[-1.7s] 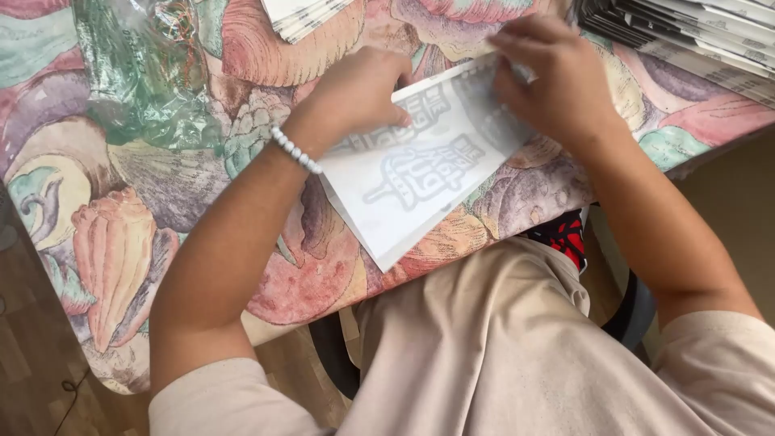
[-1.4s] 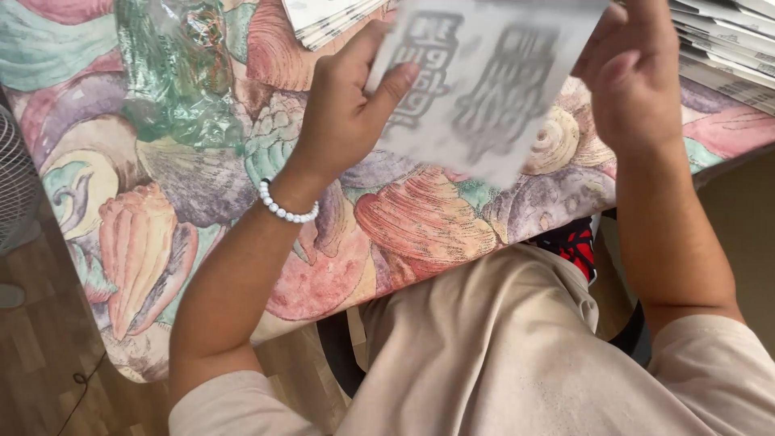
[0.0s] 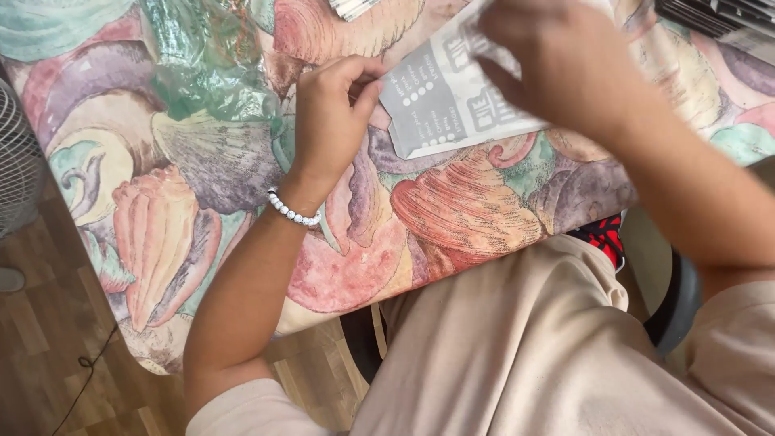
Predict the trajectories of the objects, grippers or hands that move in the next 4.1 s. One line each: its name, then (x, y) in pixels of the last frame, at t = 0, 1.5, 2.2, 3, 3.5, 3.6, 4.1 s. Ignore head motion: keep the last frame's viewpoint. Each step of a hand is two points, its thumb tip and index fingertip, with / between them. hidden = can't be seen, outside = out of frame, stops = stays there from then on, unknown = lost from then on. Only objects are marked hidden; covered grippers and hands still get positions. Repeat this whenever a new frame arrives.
printed shawarma paper wrapper: (484, 82) (515, 98) (521, 100) (523, 94) stops
left hand: (381, 83)/(388, 70) (406, 151)/(410, 151) (408, 150)/(408, 156) (415, 150)/(425, 141) (398, 158)/(455, 141) (395, 158)/(454, 139) (403, 154)/(453, 139)
right hand: (481, 77)/(492, 87) (473, 144)/(467, 140) (525, 131)/(520, 132) (562, 120)/(561, 117) (542, 127)/(535, 123) (553, 126)/(553, 119) (559, 120)/(563, 120)

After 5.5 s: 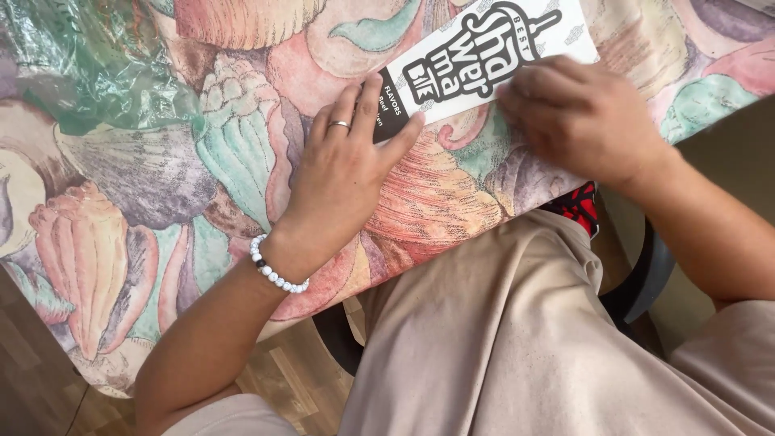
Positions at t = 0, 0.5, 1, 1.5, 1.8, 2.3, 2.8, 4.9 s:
printed shawarma paper wrapper: (472, 67) (472, 66) (472, 59) (475, 63) (473, 60) (472, 60) (482, 53) hidden
left hand: (355, 147)/(419, 113) (359, 138)/(407, 116) (350, 153)/(422, 119) (336, 158)/(371, 120) (338, 141)/(370, 122) (337, 146)/(399, 114) (374, 126)/(385, 97) outside
right hand: (513, 100)/(500, 95) (473, 75)/(424, 50) unknown

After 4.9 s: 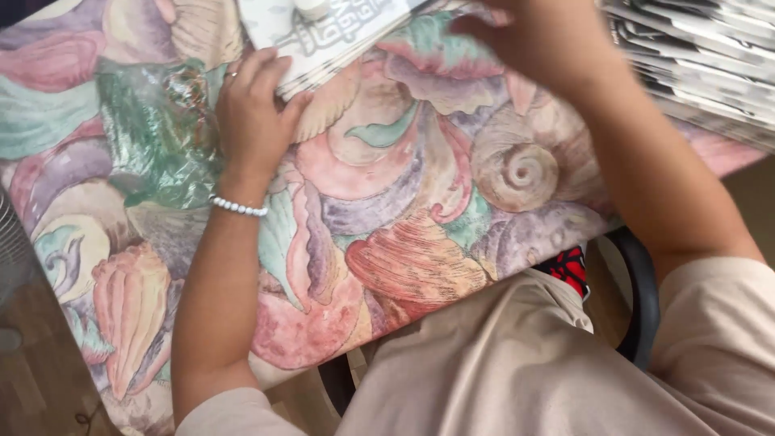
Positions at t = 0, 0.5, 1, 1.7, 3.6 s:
printed shawarma paper wrapper: (333, 27) (343, 16) (308, 33) (304, 42) (301, 18)
left hand: (308, 97)/(290, 59) (305, 89)/(275, 55) (288, 61)/(268, 51) (292, 67)/(268, 50) outside
right hand: (452, 24)/outside (317, 78)/(306, 74) (318, 42)/(320, 44) (303, 71)/(315, 62) (310, 36)/(324, 21)

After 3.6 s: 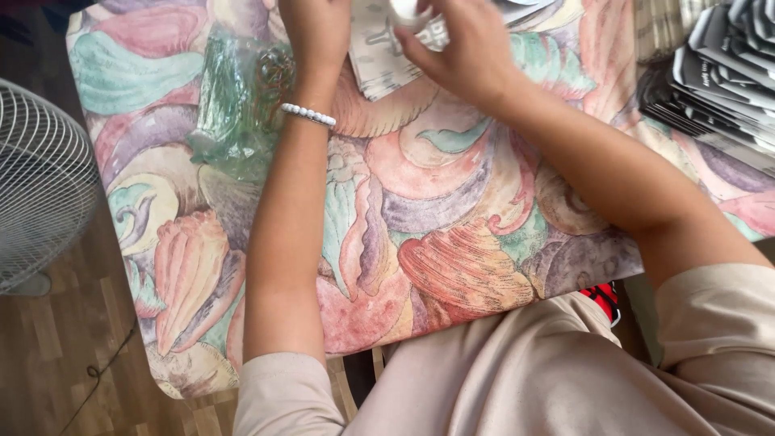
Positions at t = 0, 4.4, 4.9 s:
printed shawarma paper wrapper: (394, 15) (420, 86) (461, 196)
left hand: outside (359, 112)/(364, 93) (368, 137)/(355, 103)

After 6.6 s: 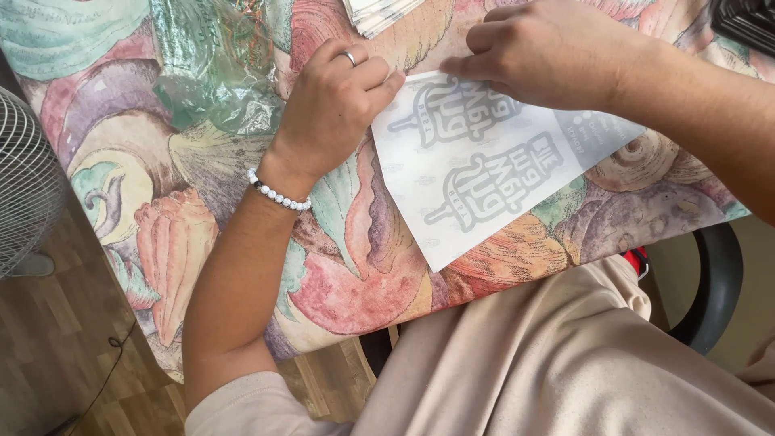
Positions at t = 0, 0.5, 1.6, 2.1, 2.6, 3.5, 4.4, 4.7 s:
printed shawarma paper wrapper: (487, 151) (480, 158) (502, 149) (505, 151) (501, 150) (503, 143) (490, 147) (496, 145)
left hand: (394, 76)/(401, 76) (395, 75)/(382, 94) (391, 106)/(416, 76) (388, 112)/(424, 67) (395, 112)/(446, 70) (407, 112)/(451, 68) (388, 100)/(424, 75) (400, 97)/(429, 71)
right hand: (486, 63)/(447, 68) (490, 61)/(431, 78) (541, 54)/(500, 53) (617, 35)/(534, 33) (583, 50)/(511, 52) (647, 38)/(637, 39) (581, 52)/(588, 61) (477, 82)/(475, 72)

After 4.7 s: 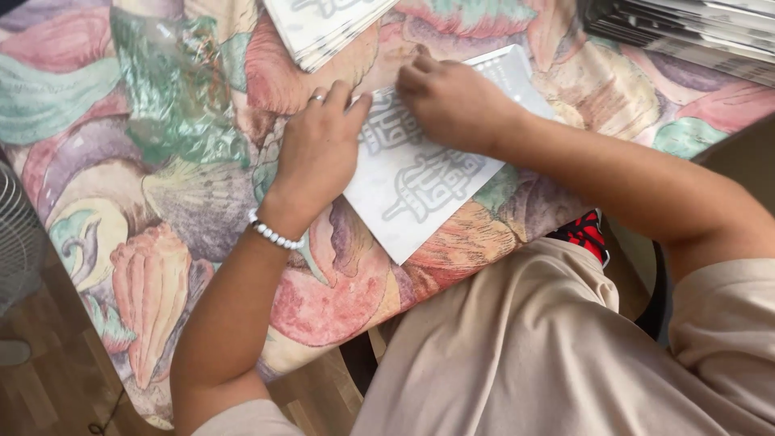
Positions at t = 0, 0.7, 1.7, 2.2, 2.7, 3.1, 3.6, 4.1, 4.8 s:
printed shawarma paper wrapper: (436, 151) (426, 156) (497, 50) (445, 24) (486, 89) (463, 95) (484, 94) (494, 96) (477, 105)
left hand: (345, 119)/(367, 97) (354, 126)/(372, 98) (434, 73)/(424, 73) (409, 82)/(404, 60) (354, 113)/(347, 64) (355, 111)/(357, 98) (375, 141)/(383, 134) (393, 173)/(396, 170) (390, 174)/(395, 170)
right hand: (410, 101)/(408, 95) (434, 102)/(435, 103) (602, 51)/outside (525, 29)/(517, 36) (445, 29)/(451, 21) (436, 46)/(430, 26) (451, 186)/(443, 176) (452, 177)/(445, 172) (465, 147)/(452, 149)

